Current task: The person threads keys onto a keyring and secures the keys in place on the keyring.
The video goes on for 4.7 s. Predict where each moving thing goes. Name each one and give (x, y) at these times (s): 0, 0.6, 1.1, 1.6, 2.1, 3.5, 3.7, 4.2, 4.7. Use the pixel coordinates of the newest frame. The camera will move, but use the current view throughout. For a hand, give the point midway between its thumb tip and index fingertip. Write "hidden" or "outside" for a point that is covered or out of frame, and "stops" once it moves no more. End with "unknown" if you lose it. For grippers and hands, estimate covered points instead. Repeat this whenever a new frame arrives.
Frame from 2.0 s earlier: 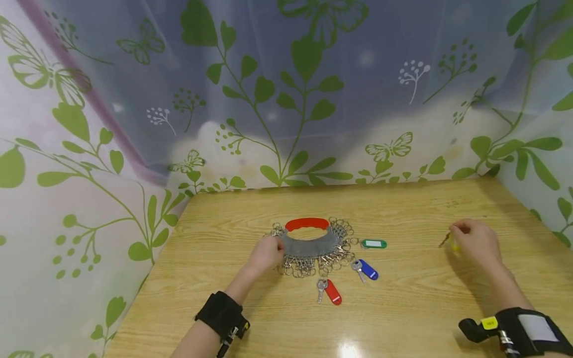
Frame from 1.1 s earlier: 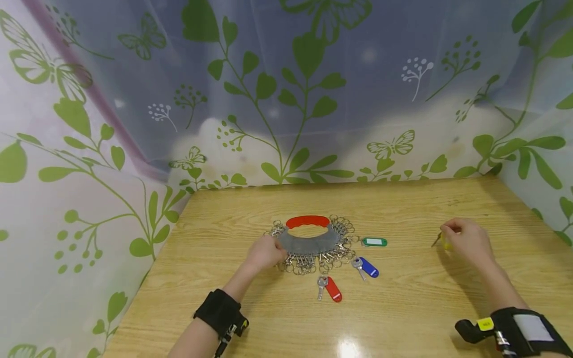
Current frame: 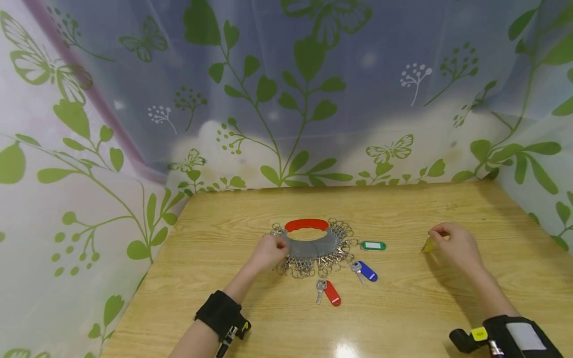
key with yellow tag: (430, 244) (409, 236) (371, 249) hidden hidden hidden hidden hidden hidden
left hand: (287, 250) (286, 250) (292, 251) (288, 248) (280, 240) (293, 249) stops
right hand: (423, 229) (399, 220) (356, 237) (342, 239) (336, 242) (326, 242) stops

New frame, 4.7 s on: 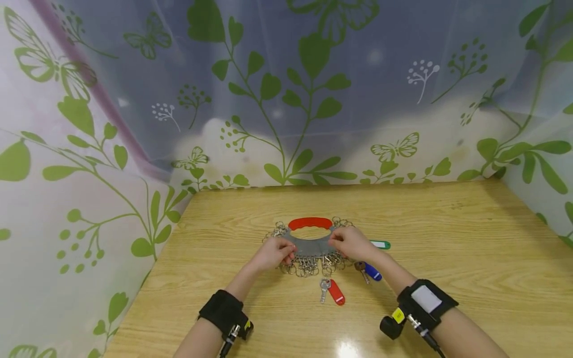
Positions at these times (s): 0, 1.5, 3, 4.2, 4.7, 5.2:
right hand: (327, 241) (294, 235) stops

